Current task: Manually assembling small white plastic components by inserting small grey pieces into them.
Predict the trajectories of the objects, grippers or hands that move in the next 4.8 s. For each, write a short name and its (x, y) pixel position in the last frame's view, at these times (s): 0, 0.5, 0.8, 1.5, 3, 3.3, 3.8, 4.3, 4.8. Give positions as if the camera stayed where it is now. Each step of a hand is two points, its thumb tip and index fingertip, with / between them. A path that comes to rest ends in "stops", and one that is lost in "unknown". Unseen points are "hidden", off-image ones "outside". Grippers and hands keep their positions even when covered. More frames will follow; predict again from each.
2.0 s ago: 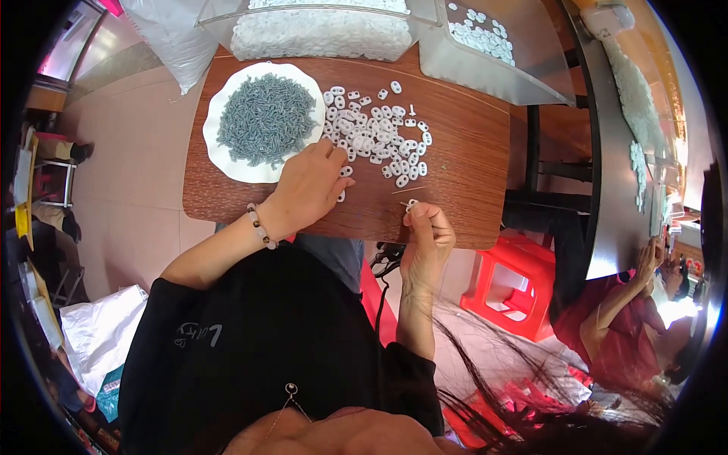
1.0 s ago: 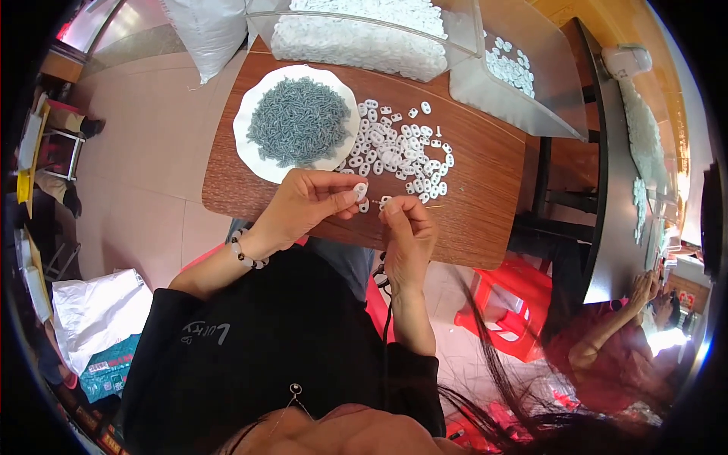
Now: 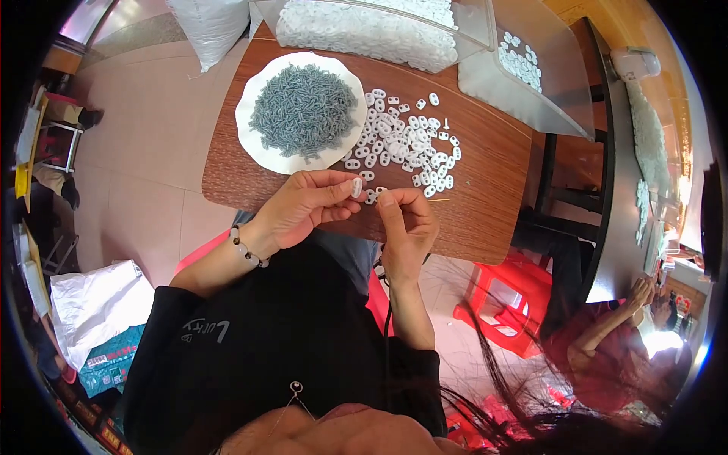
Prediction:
white oval two-hole plastic piece: (381, 192) (377, 191) (375, 189) (367, 193) (373, 238) (369, 242) (365, 247) (362, 249) (360, 251)
white oval two-hole plastic piece: (356, 187) (357, 185) (357, 185) (360, 190) (371, 229) (369, 233) (366, 239) (364, 243) (361, 245)
left hand: (346, 183)/(360, 182) (348, 183)/(360, 180) (348, 185)/(359, 180) (352, 191)/(362, 185) (363, 222)/(372, 232) (362, 226)/(367, 235) (360, 232)/(363, 245) (357, 239)/(363, 243) (357, 242)/(361, 251)
right hand: (384, 197)/(384, 200) (381, 194)/(381, 198) (379, 193)/(379, 197) (368, 197)/(370, 201) (360, 252)/(388, 227) (357, 254)/(385, 218) (349, 260)/(357, 216) (346, 258)/(356, 217) (347, 262)/(353, 223)

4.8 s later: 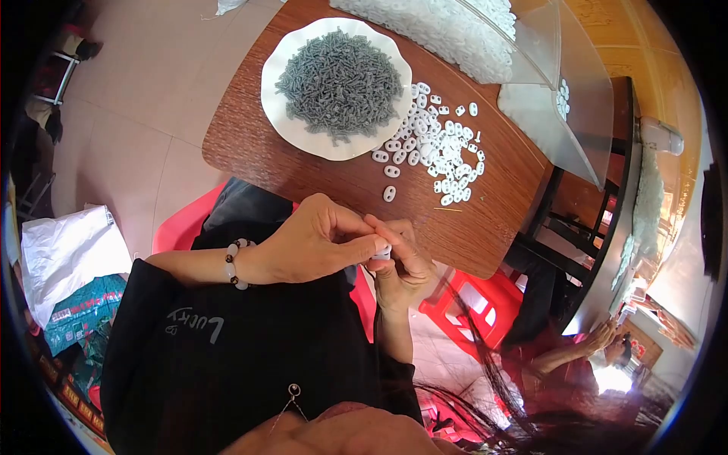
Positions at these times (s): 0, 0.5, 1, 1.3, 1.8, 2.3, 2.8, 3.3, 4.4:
white oval two-hole plastic piece: (381, 255) (381, 255) (394, 243) (394, 233) (395, 221) (423, 200) (599, 130) hidden hidden
white oval two-hole plastic piece: (383, 249) (383, 250) (395, 240) (395, 229) (394, 217) (424, 198) (599, 129) hidden hidden
left hand: (382, 247)/(381, 254) (380, 249)/(380, 253) (386, 235)/(388, 248) (393, 222)/(385, 240) (388, 201)/(383, 224) (392, 185)/(390, 215) (369, 181)/(360, 204) (368, 182)/(358, 205) (332, 114)/(339, 100)
right hand: (367, 266)/(377, 223) (367, 262)/(376, 224) (376, 250)/(384, 216) (378, 255)/(392, 203) (382, 241)/(396, 194) (411, 210)/(422, 186) (599, 132)/(607, 133) (464, 177)/(470, 171) (440, 185)/(445, 179)

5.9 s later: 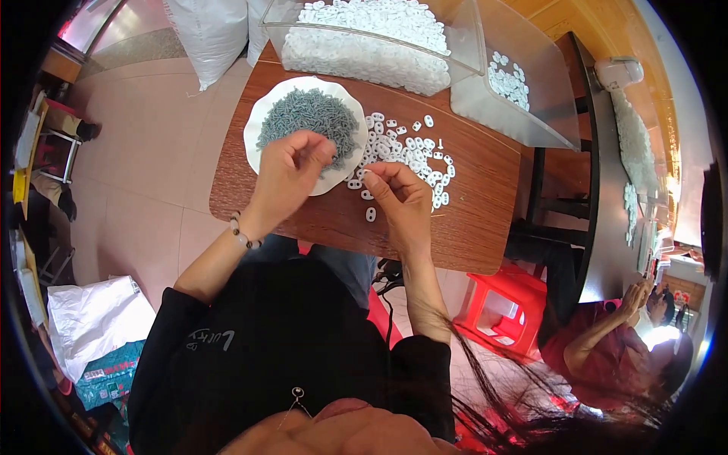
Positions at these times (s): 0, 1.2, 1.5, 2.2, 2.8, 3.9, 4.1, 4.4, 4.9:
white oval two-hole plastic piece: (366, 174) (366, 195) (366, 195) (366, 194) (361, 201) (369, 210) (368, 210) (366, 211) (383, 220)
small grey pin: hidden hidden hidden hidden (358, 196) (365, 206) (364, 207) (363, 209) (379, 219)
left hand: (331, 146)/(331, 152) (358, 190)/(353, 190) (358, 191)/(354, 193) unknown
right hand: (368, 178)/(367, 169) (372, 198)/(373, 192) (372, 199)/(374, 193) (372, 199)/(373, 193) (366, 203)/(367, 197) (376, 209)/(373, 205) (374, 212)/(373, 207) (372, 212)/(372, 209) (387, 225)/(387, 218)

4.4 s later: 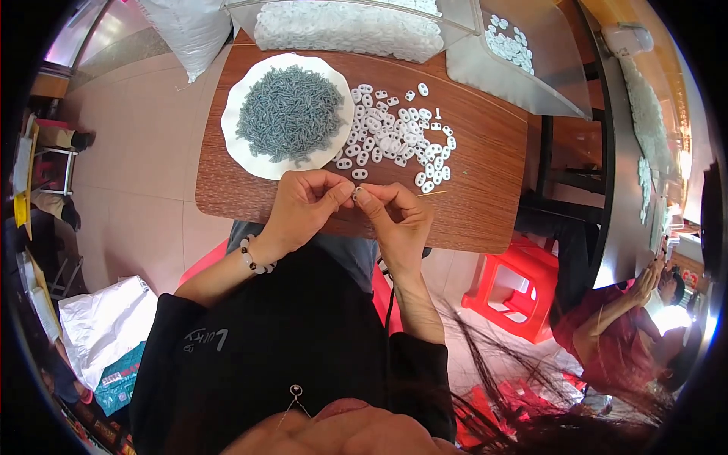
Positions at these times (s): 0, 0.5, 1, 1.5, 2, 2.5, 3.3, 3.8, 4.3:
white oval two-hole plastic piece: (357, 193) (378, 202) (416, 221) (415, 223) (393, 215) (383, 210) (373, 217) stops
small grey pin: (354, 191) (373, 200) (411, 217) (409, 218) (388, 210) (378, 207) (368, 212) stops
white oval two-hole plastic piece: (363, 196) (363, 196) (363, 196) (364, 188) (361, 195) (370, 214) (361, 201) stops
left hand: (350, 187)/(354, 190) (347, 193)/(359, 194) (361, 204)/(361, 181) (364, 198)/(361, 186) (354, 190)/(364, 185) (369, 200)/(369, 202) (350, 196)/(362, 191) (353, 200)/(361, 193) (357, 206)/(363, 194)
right hand: (363, 194)/(364, 191) (382, 207)/(382, 199) (418, 224)/(418, 218) (418, 226)/(419, 220) (400, 216)/(402, 212) (392, 213)/(388, 207) (378, 219)/(382, 218) stops

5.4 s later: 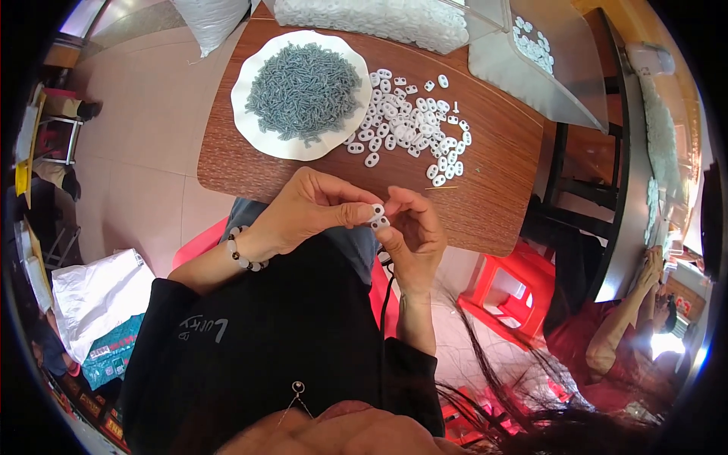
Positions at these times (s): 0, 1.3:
left hand: (368, 210)/(378, 202) (368, 225)/(370, 221)
right hand: (377, 227)/(388, 201) (375, 238)/(384, 221)

